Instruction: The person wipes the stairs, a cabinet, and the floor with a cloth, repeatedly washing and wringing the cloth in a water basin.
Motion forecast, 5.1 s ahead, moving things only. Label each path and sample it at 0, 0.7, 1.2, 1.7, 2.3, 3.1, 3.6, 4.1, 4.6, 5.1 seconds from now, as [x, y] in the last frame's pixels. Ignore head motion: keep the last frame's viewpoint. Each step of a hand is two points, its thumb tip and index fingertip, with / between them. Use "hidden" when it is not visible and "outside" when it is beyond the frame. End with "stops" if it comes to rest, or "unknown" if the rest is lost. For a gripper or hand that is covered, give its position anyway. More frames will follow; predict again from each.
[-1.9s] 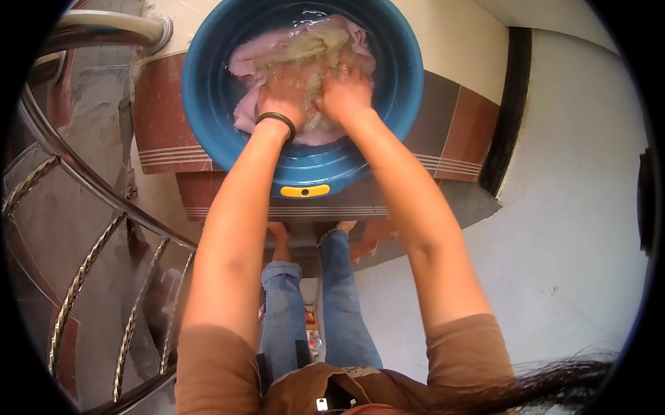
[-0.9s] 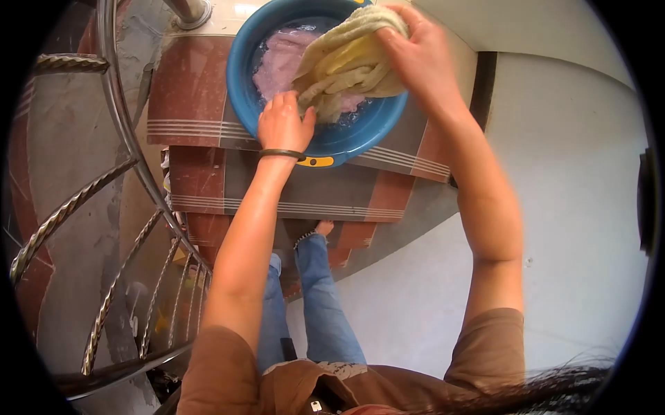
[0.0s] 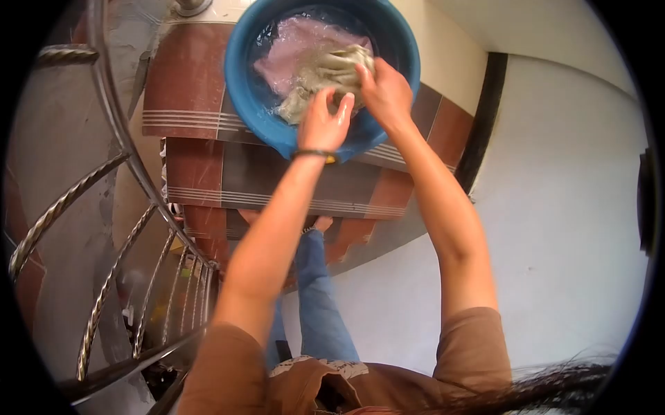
pale green cleaning cloth: [327, 78] [435, 107] [387, 90] [366, 69] [367, 101] [368, 86] [401, 73] [377, 79] [366, 92] [370, 167]
left hand: [350, 98]/[339, 86] [343, 70]/[361, 68] [374, 80]/[384, 72] [302, 53]/[346, 59] [351, 65]/[366, 65] [358, 67]/[350, 54] [431, 110]/[435, 101] [436, 131]/[447, 121] [408, 134]/[422, 126] [360, 175]/[333, 132]
right hand: [359, 70]/[370, 76] [531, 104]/[508, 79] [391, 32]/[368, 49] [379, 45]/[391, 35] [392, 59]/[369, 54] [394, 49]/[376, 49] [386, 17]/[354, 24] [335, 74]/[334, 75] [331, 88]/[330, 83] [396, 181]/[396, 132]

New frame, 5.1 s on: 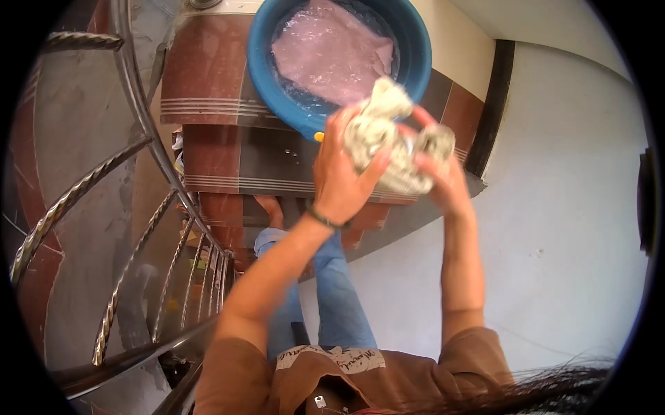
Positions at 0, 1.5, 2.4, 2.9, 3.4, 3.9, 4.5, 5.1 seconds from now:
pale green cleaning cloth: [393, 143] [394, 171] [370, 189] [397, 173] [285, 151] [263, 166] [227, 177] [376, 192]
left hand: [384, 150]/[358, 111] [365, 210]/[363, 200] [350, 205]/[352, 202] [333, 205]/[335, 201] [273, 201]/[267, 196] [253, 207]/[248, 203] [248, 211]/[245, 208] [281, 203]/[278, 199]
right hand: [418, 155]/[415, 113] [391, 158]/[416, 155] [371, 191]/[384, 188] [411, 179]/[423, 177] [261, 148]/[276, 130] [254, 182]/[241, 166] [228, 197]/[221, 195] [372, 206]/[366, 198]

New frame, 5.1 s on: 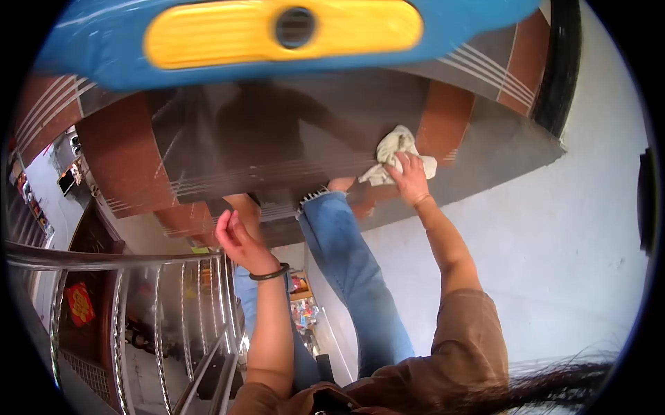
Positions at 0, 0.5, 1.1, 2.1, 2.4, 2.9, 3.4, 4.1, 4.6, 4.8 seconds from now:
pale green cleaning cloth: [398, 157] [427, 110] [340, 153] [552, 119] [538, 58] [532, 57] hidden outside [528, 83] [429, 22]
blue plastic basin with yellow handles: [281, 26] [281, 26] [281, 26] [281, 26] outside hidden hidden hidden hidden hidden
left hand: [232, 220]/[228, 212] [242, 213]/[236, 203] [234, 205]/[228, 196] [105, 143]/[141, 138] outside/[172, 14] unknown
right hand: [394, 180]/[383, 168] [433, 97]/[462, 93] [338, 164]/[330, 144] [561, 125]/[558, 100] [527, 50]/[539, 55] [520, 50]/[530, 56] unknown

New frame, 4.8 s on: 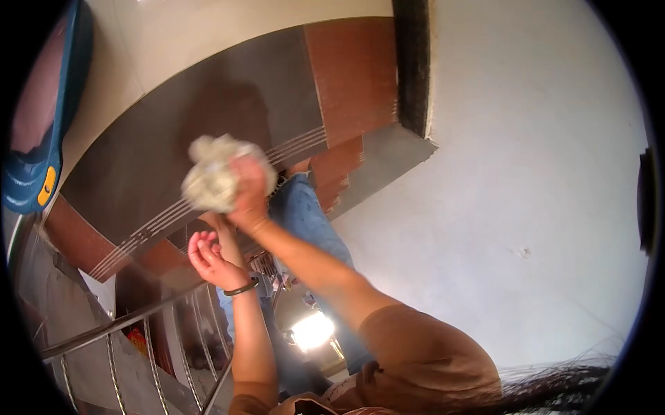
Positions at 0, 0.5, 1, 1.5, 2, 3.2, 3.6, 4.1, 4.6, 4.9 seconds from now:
pale green cleaning cloth: [223, 173] [314, 86] [96, 230] [77, 250] [235, 172] [202, 25] [308, 86] [219, 232] hidden hidden
left hand: [198, 242]/[197, 233] [178, 257]/[176, 249] [177, 270]/[176, 259] [182, 269]/[187, 255] [184, 257]/[186, 248] [165, 259]/[169, 249] [164, 253]/[168, 243] [160, 258]/[161, 249] unknown
right hand: [220, 193]/[229, 164] [294, 107]/[318, 75] [105, 240]/[88, 232] [78, 268]/[74, 266] [250, 178]/[228, 180] [214, 35]/[202, 1] [294, 101]/[328, 83] [228, 238]/[211, 225] unknown

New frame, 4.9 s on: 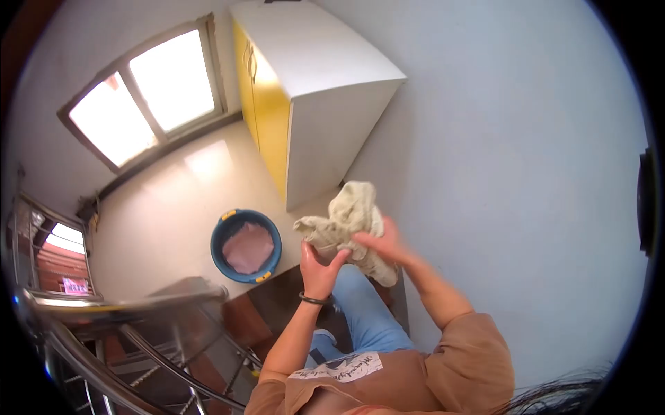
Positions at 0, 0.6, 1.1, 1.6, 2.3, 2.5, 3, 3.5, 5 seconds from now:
pale green cleaning cloth: [348, 228] [378, 49] [337, 57] [337, 49] outside [292, 16] outside outside [287, 14]
left hand: [347, 246]/[322, 230] [335, 52]/[314, 39] [275, 71]/[263, 79] [254, 107]/[236, 107] [300, 59]/[263, 49] [295, 56]/[260, 45] [276, 29]/[249, 28] stops
right hand: [356, 231]/[351, 214] [389, 46]/[397, 35] [322, 70]/[317, 49] [321, 59]/[317, 41] [297, 6]/outside [285, 27]/[274, 14] [304, 6]/outside [284, 4]/outside [286, 23]/[272, 11]

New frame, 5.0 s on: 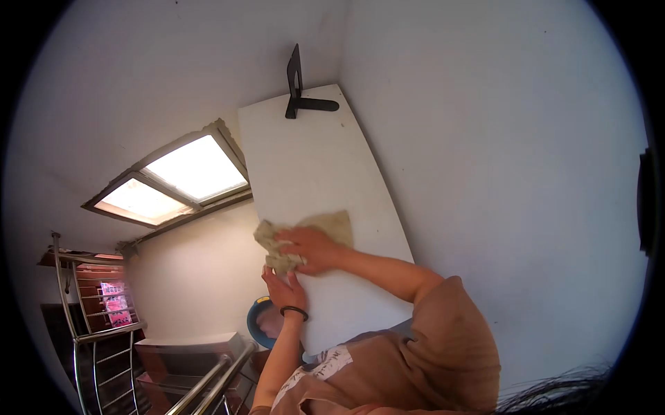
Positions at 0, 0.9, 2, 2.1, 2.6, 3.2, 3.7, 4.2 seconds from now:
pale green cleaning cloth: [301, 241] [294, 229] [318, 267] [328, 292] [307, 319] [302, 368] [347, 332] [283, 377]
left hand: [291, 271]/[268, 262] [284, 273]/[261, 267] [271, 275]/[260, 270] [260, 281]/[255, 275] [247, 377]/[244, 375] [246, 398]/[245, 396] [255, 399]/[256, 398] [255, 411]/[256, 410]
right hand: [300, 261]/[284, 245] [287, 252]/[273, 235] [317, 287]/[302, 272] [330, 311]/[315, 297] [299, 327]/[292, 311] [309, 357]/[302, 351] [346, 330]/[354, 313] [280, 371]/[277, 361]

